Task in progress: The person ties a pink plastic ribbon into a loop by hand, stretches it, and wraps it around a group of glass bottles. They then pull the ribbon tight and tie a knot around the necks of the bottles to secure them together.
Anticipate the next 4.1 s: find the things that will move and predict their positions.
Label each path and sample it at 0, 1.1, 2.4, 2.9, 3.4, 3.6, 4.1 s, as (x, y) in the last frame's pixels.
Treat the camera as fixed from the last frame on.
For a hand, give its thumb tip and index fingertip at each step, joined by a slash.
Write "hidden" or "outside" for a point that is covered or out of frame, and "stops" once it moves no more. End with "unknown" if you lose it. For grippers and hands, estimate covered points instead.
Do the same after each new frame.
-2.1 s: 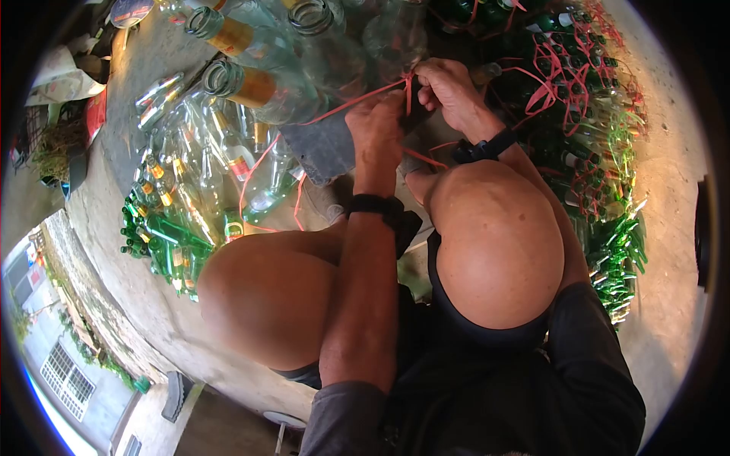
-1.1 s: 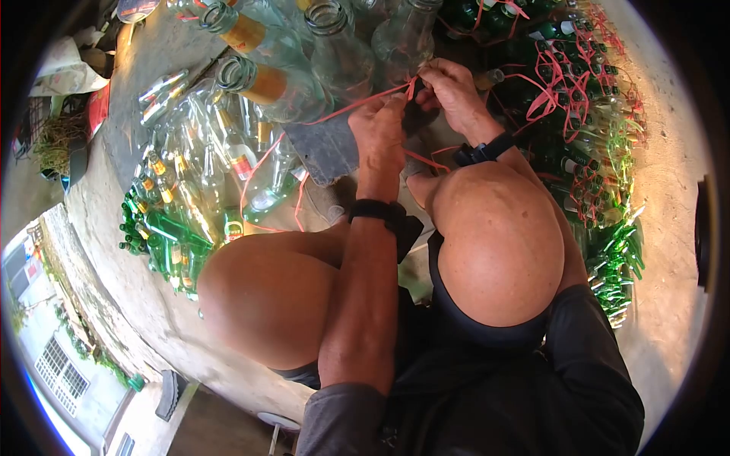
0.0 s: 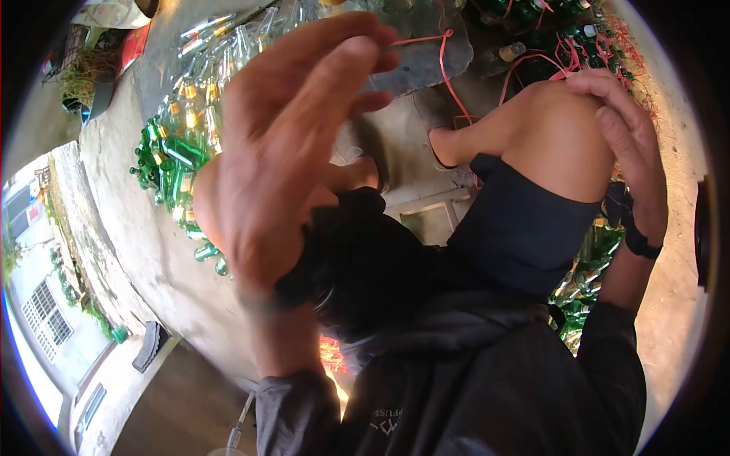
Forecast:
left hand: (363, 34)/(372, 31) (255, 265)/(266, 249) (263, 222)/(271, 202) (508, 155)/(505, 103) (502, 170)/(501, 136) (495, 176)/(493, 140) (497, 186)/(489, 146)
right hand: (599, 106)/(576, 87) (574, 97)/(562, 79) (536, 249)/(570, 198) (494, 288)/(511, 259) (498, 301)/(503, 271) (507, 304)/(513, 271) (502, 305)/(507, 271)

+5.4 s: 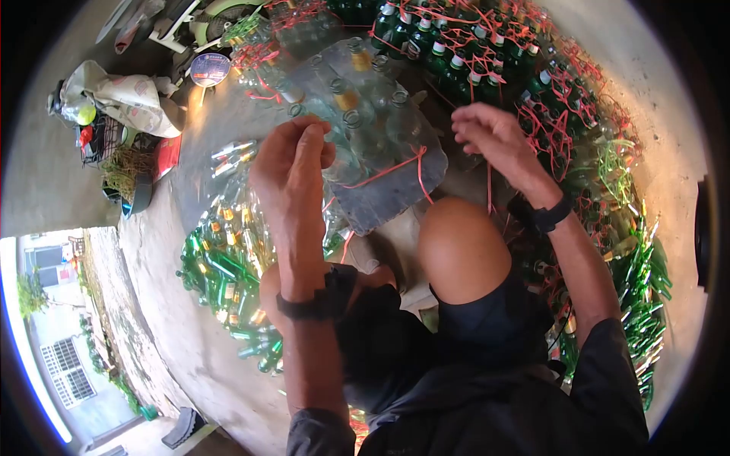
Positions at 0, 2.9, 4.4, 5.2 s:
left hand: (312, 124)/(318, 119) (368, 125)/(342, 99) (381, 135)/(362, 128) (380, 140)/(363, 130)
right hand: (462, 127)/(456, 122) (331, 2)/outside (327, 68)/(320, 53) (328, 65)/(315, 51)

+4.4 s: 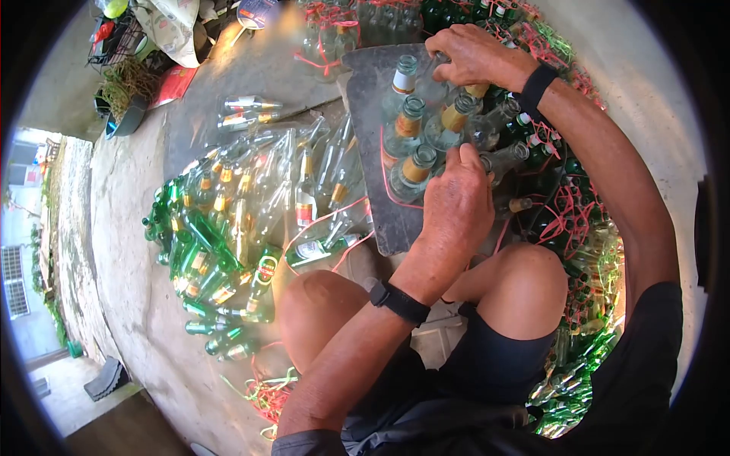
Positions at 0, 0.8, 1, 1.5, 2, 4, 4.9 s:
clear glass bottle with gold neck label: (449, 124) (449, 124) (449, 124) (448, 129) (451, 139) hidden (458, 140)
right hand: (441, 73)/(439, 53) (447, 71)/(439, 48) (450, 61)/(444, 38) (459, 122)/(465, 104) (460, 135)/(471, 120) unknown

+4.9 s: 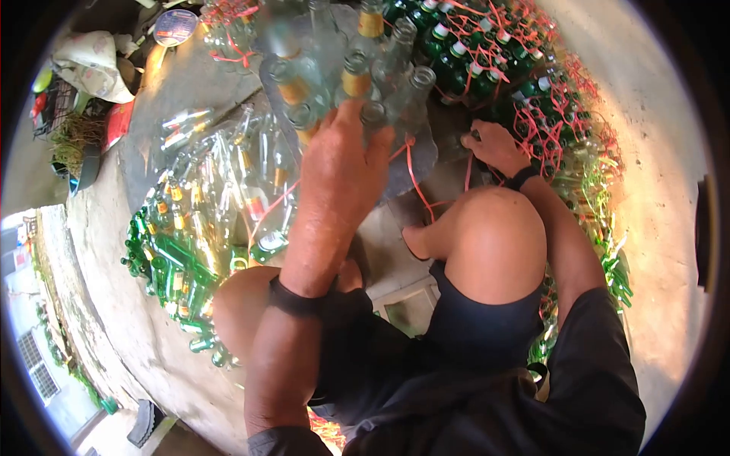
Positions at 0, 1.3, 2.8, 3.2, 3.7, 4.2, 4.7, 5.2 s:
clear glass bottle with gold neck foil and red label: (465, 141) outside (286, 40) (289, 43) (323, 60) (327, 63) stops
left hand: (382, 131)/(358, 109) (385, 137)/(360, 109) (388, 139)/(360, 113) (386, 139)/(361, 114) (387, 142)/(363, 115) stops

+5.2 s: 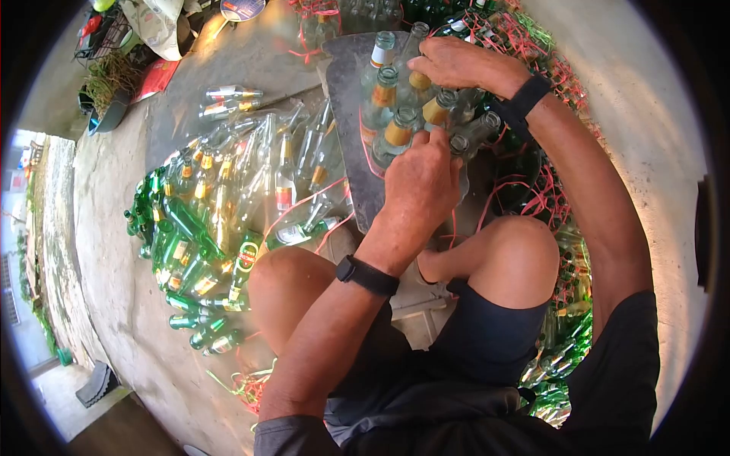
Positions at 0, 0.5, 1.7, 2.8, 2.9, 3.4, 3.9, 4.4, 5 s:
pink plastic ribbon: (373, 171) (373, 171) (454, 175) (493, 144) (493, 139) (483, 127) (481, 121) (482, 116) (493, 135)
left hand: (454, 166)/(439, 139) (454, 162)/(441, 139) (443, 165)/(428, 143) (498, 160)/(472, 119) (496, 153)/(469, 115) (490, 137)/(475, 117) stops
right hand: (409, 65)/(433, 64) (414, 61)/(436, 56) (473, 190)/(473, 199) (510, 135)/(520, 138) (509, 129)/(520, 130) (496, 112)/(512, 111) (492, 104)/(506, 104) (492, 104)/(508, 110) (508, 131)/(511, 138)

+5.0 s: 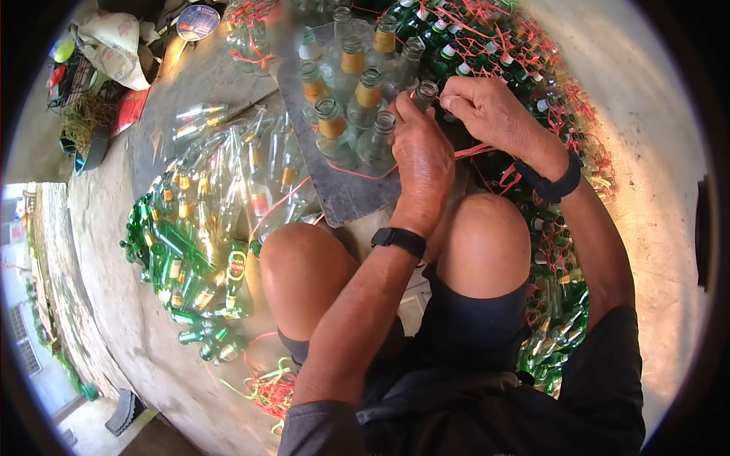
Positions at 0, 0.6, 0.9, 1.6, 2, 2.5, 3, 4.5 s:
pink plastic ribbon: (439, 105) (435, 112) (433, 119) (449, 146) (442, 110) (437, 99) (345, 77) (309, 93)
left hand: (432, 111)/(409, 92) (432, 123)/(402, 94) (437, 145)/(414, 108) (440, 148)/(440, 132) (418, 136)/(434, 136) (398, 140)/(417, 138) (376, 141)/(400, 143) (344, 131)/(371, 138)
right hand: (449, 98)/(456, 104) (446, 120)/(460, 124) (446, 132)/(459, 132) (470, 155)/(483, 151) (540, 99)/(550, 101) (550, 12)/(570, 19) outside (328, 14)/(346, 18)

